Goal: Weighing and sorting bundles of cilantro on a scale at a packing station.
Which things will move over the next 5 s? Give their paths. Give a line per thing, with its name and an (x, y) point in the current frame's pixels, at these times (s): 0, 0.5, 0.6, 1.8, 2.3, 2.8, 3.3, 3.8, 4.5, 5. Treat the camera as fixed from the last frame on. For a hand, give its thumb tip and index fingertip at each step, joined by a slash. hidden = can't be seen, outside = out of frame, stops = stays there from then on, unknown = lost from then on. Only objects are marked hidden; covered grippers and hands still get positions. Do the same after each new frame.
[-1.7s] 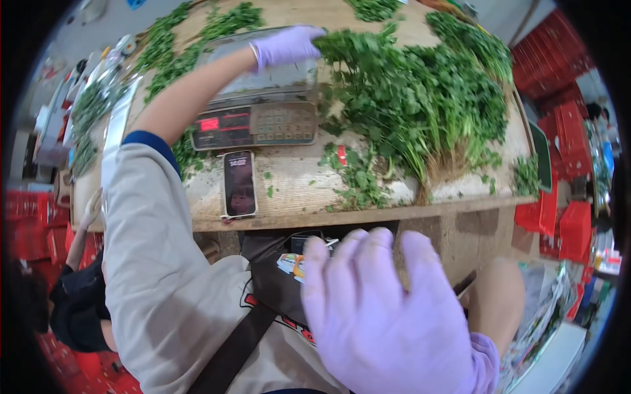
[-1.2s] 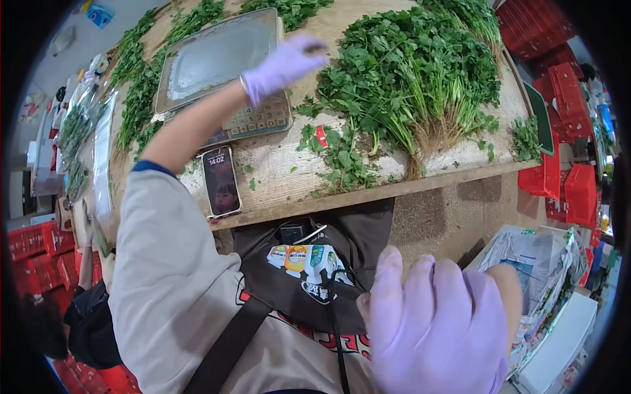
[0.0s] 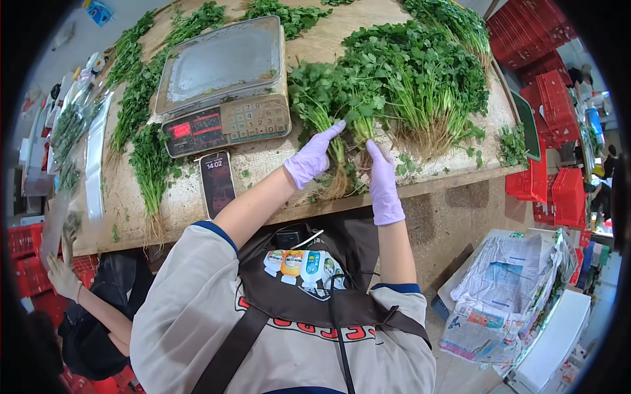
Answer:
cilantro bunch with roots: (320, 110) (325, 108) (324, 98) (229, 56) (142, 170) stops
cilantro bunch with roots: (363, 113) (381, 119) (395, 123) (377, 112) (371, 117) (371, 116) (370, 113) (374, 113) (371, 115) (337, 114)
left hand: (346, 126)/(352, 129) (344, 142)/(343, 137) (332, 130)/(332, 111) (195, 88)/(188, 71) (139, 204)/(137, 207) (176, 153)/(172, 163) (150, 210)/(146, 209) (174, 171)/(171, 178) (117, 143)/(110, 137) (336, 135)/(344, 137)
right hand: (370, 141)/(364, 139) (397, 144)/(390, 140) (421, 145)/(411, 140) (394, 153)/(385, 147) (381, 154)/(371, 149) (385, 156)/(376, 152) (385, 155)/(374, 152) (387, 155)/(377, 151) (377, 155)/(368, 155) (400, 128)/(418, 128)

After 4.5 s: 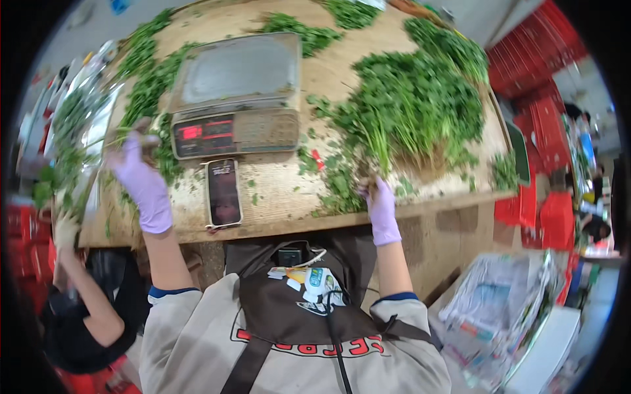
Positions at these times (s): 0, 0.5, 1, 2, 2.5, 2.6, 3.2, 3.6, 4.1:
cilantro bunch with roots: (375, 138) (352, 134) (372, 131) (250, 59) (261, 61) (279, 59) (317, 23) stops
cilantro bunch with roots: hidden hidden hidden hidden hidden hidden hidden (386, 130) (399, 114)
left hand: (133, 131)/(125, 124) (343, 154)/(351, 156) (370, 149)/(372, 154) (211, 95)/(210, 74) (240, 87)/(231, 72) (259, 87)/(253, 85) (351, 73)/(352, 61) (352, 140)/(358, 133) (343, 125)/(346, 128)
right hand: (378, 176)/(369, 175) (402, 151)/(418, 153) (364, 178)/(376, 174) (399, 167)/(393, 152) (394, 159)/(384, 152) (395, 159)/(384, 154) (394, 169)/(408, 166) (381, 166)/(394, 166) (411, 139)/(408, 146)

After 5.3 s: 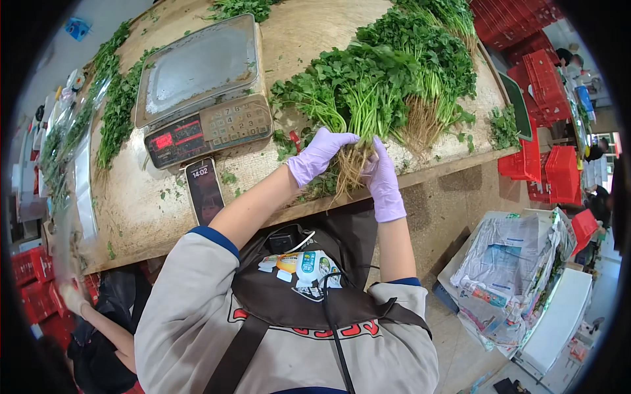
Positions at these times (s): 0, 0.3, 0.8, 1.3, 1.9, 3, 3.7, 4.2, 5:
cilantro bunch with roots: (335, 103) (321, 106) (266, 18) (186, 60) (164, 75) (99, 196) stops
cilantro bunch with roots: hidden (374, 105) (397, 101) (391, 105) (391, 103) (309, 92) (202, 55) (202, 55) outside
cilantro bunch with roots: hidden hidden hidden hidden hidden hidden (338, 107) (375, 95) (380, 101)
left hand: (354, 137)/(355, 137) (344, 130)/(345, 133) (235, 28)/(206, 44) (167, 95)/(162, 84) (150, 111)/(136, 99) (310, 127)/(311, 127) (306, 133)/(307, 129) (275, 120)/(275, 116) (181, 6)/outside
right hand: (371, 140)/(366, 140) (373, 142)/(363, 142) (411, 151)/(394, 141) (408, 147)/(394, 144) (393, 142)/(391, 146) (375, 130)/(388, 127) (326, 142)/(325, 133) (387, 133)/(377, 132) (372, 134)/(365, 135)

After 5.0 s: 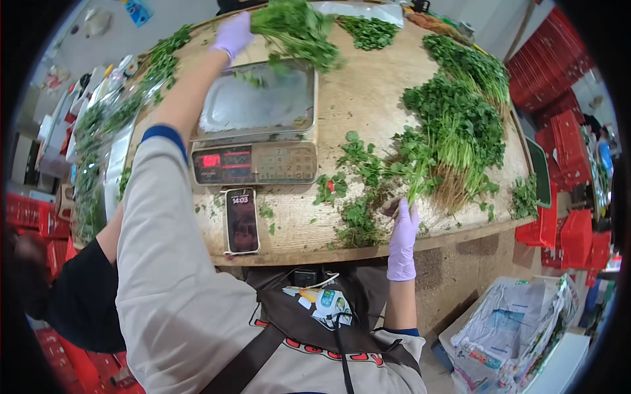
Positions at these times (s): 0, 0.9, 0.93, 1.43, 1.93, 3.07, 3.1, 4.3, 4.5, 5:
cilantro bunch with roots: (291, 30) (291, 49) (291, 49) hidden hidden hidden hidden hidden hidden hidden
cilantro bunch with roots: (416, 165) (370, 167) (368, 163) (388, 165) (381, 164) (326, 60) stops
cilantro bunch with roots: hidden hidden hidden hidden hidden hidden hidden (400, 157) (403, 164) (409, 183)
left hand: (249, 32)/(241, 21) (347, 167)/(356, 178) (346, 165)/(356, 176) (389, 188)/(391, 192) (390, 193)/(385, 185) (217, 109)/(211, 83) (215, 104)/(208, 80) (378, 157)/(374, 154) (386, 175)/(388, 186) (403, 206)/(400, 220)
right hand: (405, 198)/(399, 197) (440, 162)/(450, 170) (442, 162)/(450, 169) (392, 215)/(394, 217) (388, 205)/(392, 206) (435, 189)/(429, 186) (435, 189)/(429, 186) (443, 195)/(453, 192) (427, 198)/(440, 198) (443, 208)/(447, 197)

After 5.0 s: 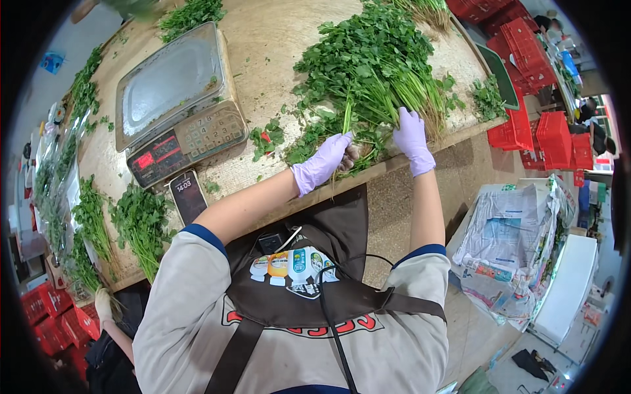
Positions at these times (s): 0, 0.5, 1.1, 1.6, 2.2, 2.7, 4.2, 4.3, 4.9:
cilantro bunch with roots: (349, 106) (347, 104) (356, 101) (341, 93) (172, 52) (136, 85) outside (179, 11) (179, 11)
left hand: (350, 132)/(351, 149) (341, 124)/(349, 143) (340, 122)/(345, 134) (350, 106)/(349, 114) (157, 89)/(155, 67) (133, 101)/(123, 102) (195, 11)/outside (253, 53)/(253, 43) (346, 105)/(350, 111)
right hand: (399, 125)/(400, 112) (398, 130)/(395, 118) (366, 133)/(382, 118) (371, 105)/(390, 96) (387, 106)/(398, 101) (312, 80)/(321, 83) (396, 119)/(414, 115) (388, 120)/(406, 119) (374, 118)/(363, 123)

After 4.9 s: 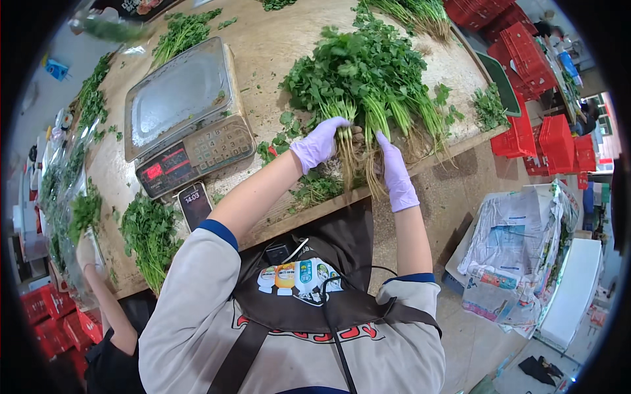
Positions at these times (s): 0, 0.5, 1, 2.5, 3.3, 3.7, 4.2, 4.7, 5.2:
cilantro bunch with roots: (333, 98) (334, 94) (327, 76) (172, 36) (180, 85) (196, 62) (180, 33) stops
cilantro bunch with roots: (375, 108) (378, 105) (373, 102) (391, 81) (386, 78) (377, 80) (348, 107) (336, 103) (251, 36)
left hand: (351, 120)/(355, 126) (351, 118)/(352, 123) (327, 104)/(318, 101) (142, 80)/(153, 89) (127, 93)/(121, 94) (180, 97)/(174, 92) (307, 117)/(305, 110) (352, 132)/(353, 135) (242, 89)/(244, 73)
right hand: (378, 131)/(368, 136) (388, 126)/(377, 130) (370, 127)/(364, 124) (405, 117)/(393, 122) (400, 117)/(389, 123) (387, 118)/(374, 125) (342, 151)/(366, 152) (356, 147)/(369, 150) (377, 127)/(388, 110)

